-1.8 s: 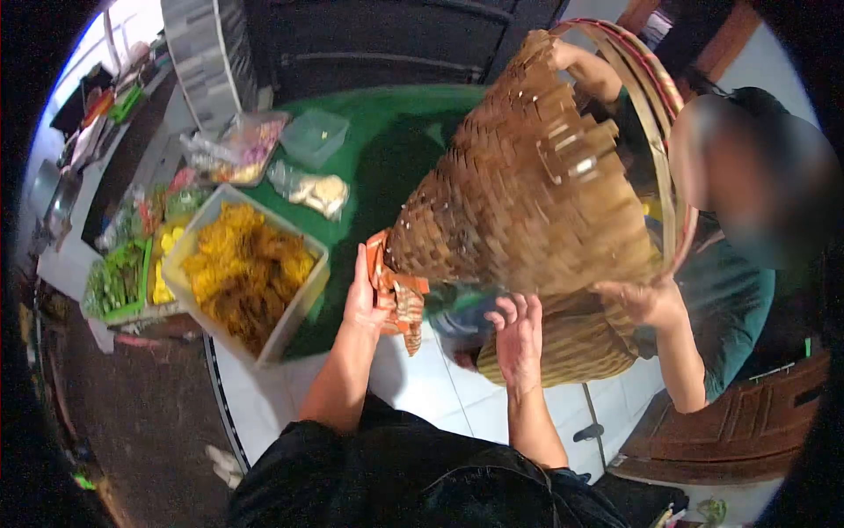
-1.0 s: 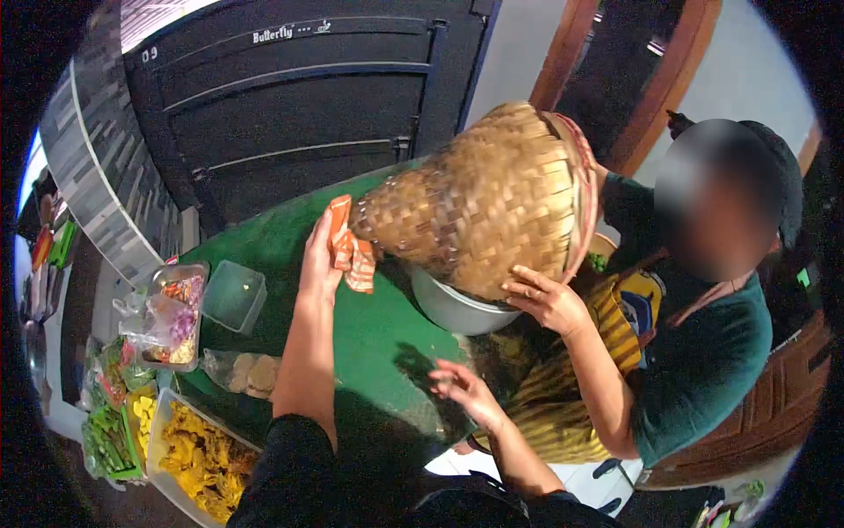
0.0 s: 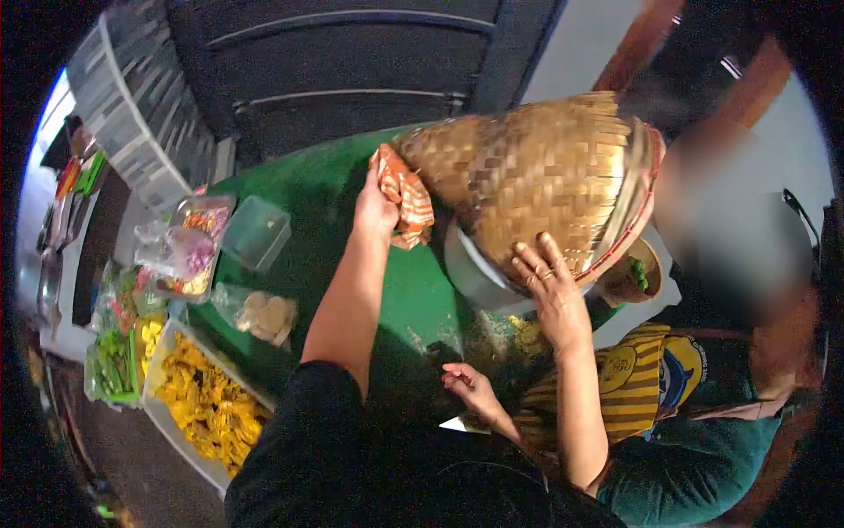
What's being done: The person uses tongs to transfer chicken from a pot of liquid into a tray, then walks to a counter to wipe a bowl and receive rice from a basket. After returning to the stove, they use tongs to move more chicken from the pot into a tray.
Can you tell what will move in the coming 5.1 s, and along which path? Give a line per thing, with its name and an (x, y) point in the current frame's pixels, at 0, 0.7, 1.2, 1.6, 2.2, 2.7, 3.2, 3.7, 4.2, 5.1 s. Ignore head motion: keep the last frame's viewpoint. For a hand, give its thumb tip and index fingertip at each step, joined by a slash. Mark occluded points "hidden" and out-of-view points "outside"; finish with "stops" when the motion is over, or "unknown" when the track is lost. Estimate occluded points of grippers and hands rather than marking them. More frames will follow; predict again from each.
orange checked cloth: (406, 198) (360, 391) (315, 451) (285, 465) (278, 461) (273, 440) (235, 435) (116, 413) (85, 419) hidden
white plastic tub of chicken: (207, 400) (207, 400) (207, 400) (207, 400) (210, 410) (214, 410) (186, 418) (113, 444) (100, 469) hidden
left hand: (374, 158)/(391, 152) (332, 392)/(346, 376) (273, 497)/(271, 477) (177, 497)/(176, 486) (140, 393)/(141, 385) (157, 397)/(162, 398) (134, 418)/(140, 422) (99, 476)/(105, 477) unknown
right hand: (449, 382)/(447, 367) (373, 405)/(376, 379) (321, 445)/(313, 431) (289, 463)/(281, 456) (264, 457)/(271, 452) (264, 448)/(276, 421) (233, 446)/(235, 427) (118, 423)/(112, 402) (94, 438)/(89, 432) unknown

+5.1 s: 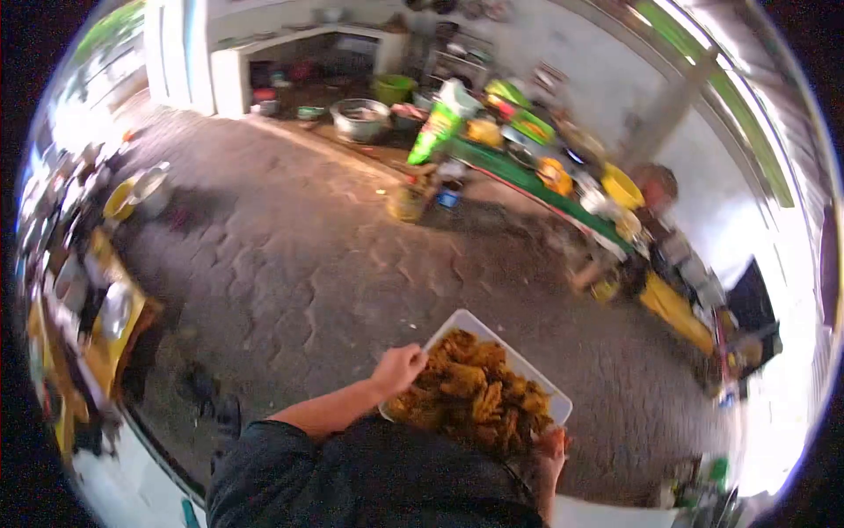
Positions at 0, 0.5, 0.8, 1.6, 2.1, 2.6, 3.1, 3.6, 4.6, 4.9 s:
orange checked cloth: (557, 441) (575, 390) (591, 314) (578, 219) (564, 187) (553, 170) (560, 164) (565, 168) stops
white plastic tub of chicken: (477, 392) (527, 321) (537, 269) (535, 193) (531, 168) (524, 160) (525, 157) (527, 154) (533, 148) (533, 148)
metal tongs: hidden hidden hidden hidden (587, 140) (587, 140) (587, 140) (587, 140) (600, 146) (602, 149)
left hand: (428, 359)/(419, 364) (512, 261)/(501, 268) (514, 218)/(505, 224) (517, 152)/(511, 155) (519, 130)/(514, 133) (509, 131)/(505, 134) (506, 132)/(501, 134) (516, 127)/(513, 122) (574, 148)/(573, 143) (575, 150)/(575, 145)
right hand: (542, 446)/(554, 433) (585, 374)/(585, 370) (587, 301)/(590, 300) (574, 207)/(577, 206) (564, 181)/(567, 177) (555, 161)/(555, 163) (559, 152)/(561, 155) (567, 161)/(573, 161) (613, 148)/(616, 151) (610, 150)/(613, 152)

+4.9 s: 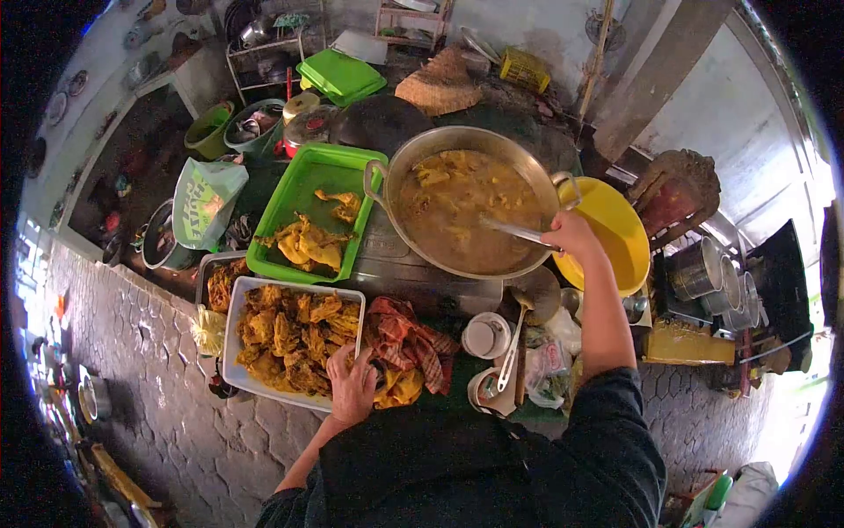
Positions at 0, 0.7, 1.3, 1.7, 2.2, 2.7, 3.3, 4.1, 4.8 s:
metal tongs: (514, 231) (550, 229) (532, 269) (527, 241) (546, 241) (512, 222) (516, 216) (509, 226) (505, 224)
left hand: (372, 371)/(369, 350) (386, 376)/(382, 355) (409, 350)/(398, 324) (397, 386)/(403, 371) (349, 387)/(350, 371) (360, 381)/(363, 367) (351, 388)/(353, 373) stops
right hand: (544, 235)/(555, 231) (567, 262)/(574, 259) (541, 315)/(561, 291) (547, 281)/(562, 272) (557, 268)/(570, 256) (535, 245)/(550, 241) (538, 235)/(543, 246) (532, 245)/(546, 245) (529, 248)/(538, 241)

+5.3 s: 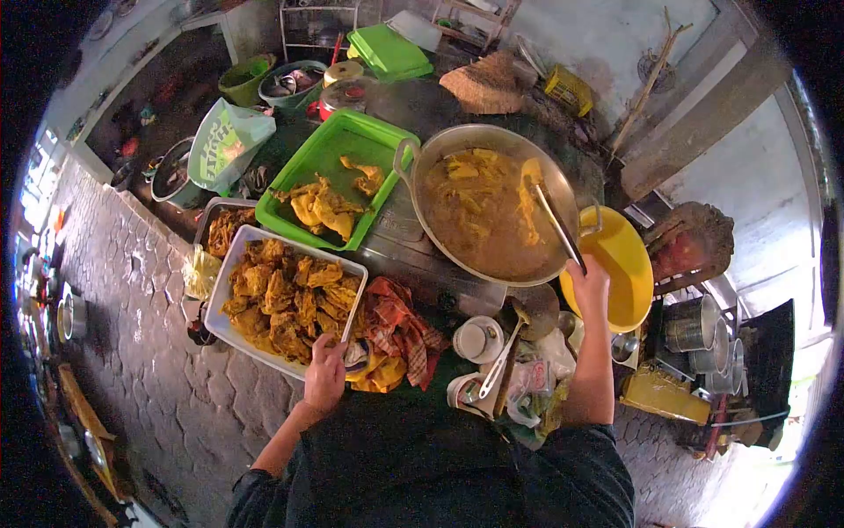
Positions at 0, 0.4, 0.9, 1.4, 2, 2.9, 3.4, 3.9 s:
metal tongs: (558, 226) (539, 215) (452, 190) (323, 199) (409, 226) (536, 259) (545, 243) (558, 259)
yellow boiled chicken leg: (530, 198) (515, 188) (419, 145) (307, 202) (312, 193) stops
left hand: (339, 360)/(343, 347) (326, 366)/(330, 352) (295, 356)/(296, 341) (250, 337)/(248, 322) (282, 181)/(285, 175) (303, 179)/(302, 172) (402, 337)/(403, 308) (378, 344)/(380, 333)
right hand: (573, 263)/(581, 264) (556, 259)/(564, 261) (480, 228)/(494, 222) (345, 235)/(357, 222) (422, 284)/(446, 267) (540, 305)/(560, 300) (558, 269)/(570, 267) (575, 281)/(588, 270)

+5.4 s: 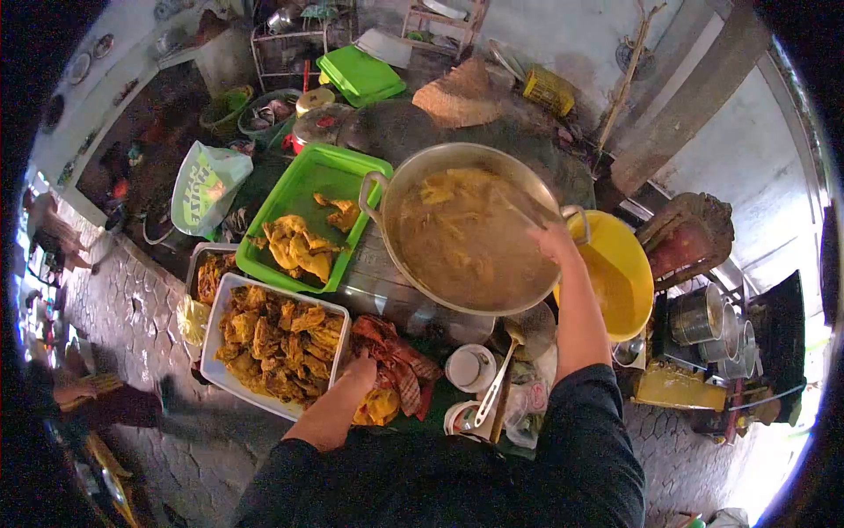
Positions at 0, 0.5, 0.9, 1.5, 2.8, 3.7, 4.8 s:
metal tongs: (524, 211) (489, 187) (465, 206) (454, 215) (506, 305) (476, 249) (476, 246)
left hand: (364, 379)/(365, 365) (370, 383)/(367, 371) (372, 374)/(369, 366) (367, 377)/(367, 367) (367, 386)/(373, 368) (373, 409)/(375, 389) (377, 409)/(381, 389)
right hand: (530, 228)/(542, 227) (500, 206)/(516, 204) (479, 224)/(492, 214) (478, 249)/(494, 237) (532, 353)/(550, 345) (482, 268)/(483, 270) (495, 256)/(501, 252)

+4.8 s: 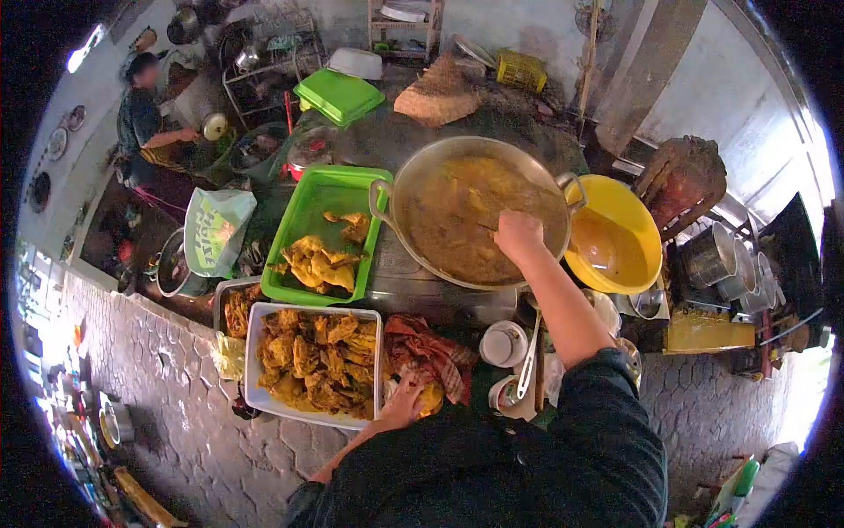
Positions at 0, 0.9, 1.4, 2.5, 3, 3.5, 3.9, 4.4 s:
metal tongs: (485, 227) (488, 188) (506, 211) (503, 257) (491, 260) (497, 224) (519, 222) (510, 239)
right hand: (504, 233)/(509, 228) (498, 206)/(513, 199) (522, 219)/(535, 203) (537, 277)/(545, 260) (507, 271)/(512, 261) (524, 248)/(535, 243) (538, 243)/(554, 228) (537, 261)/(549, 250)

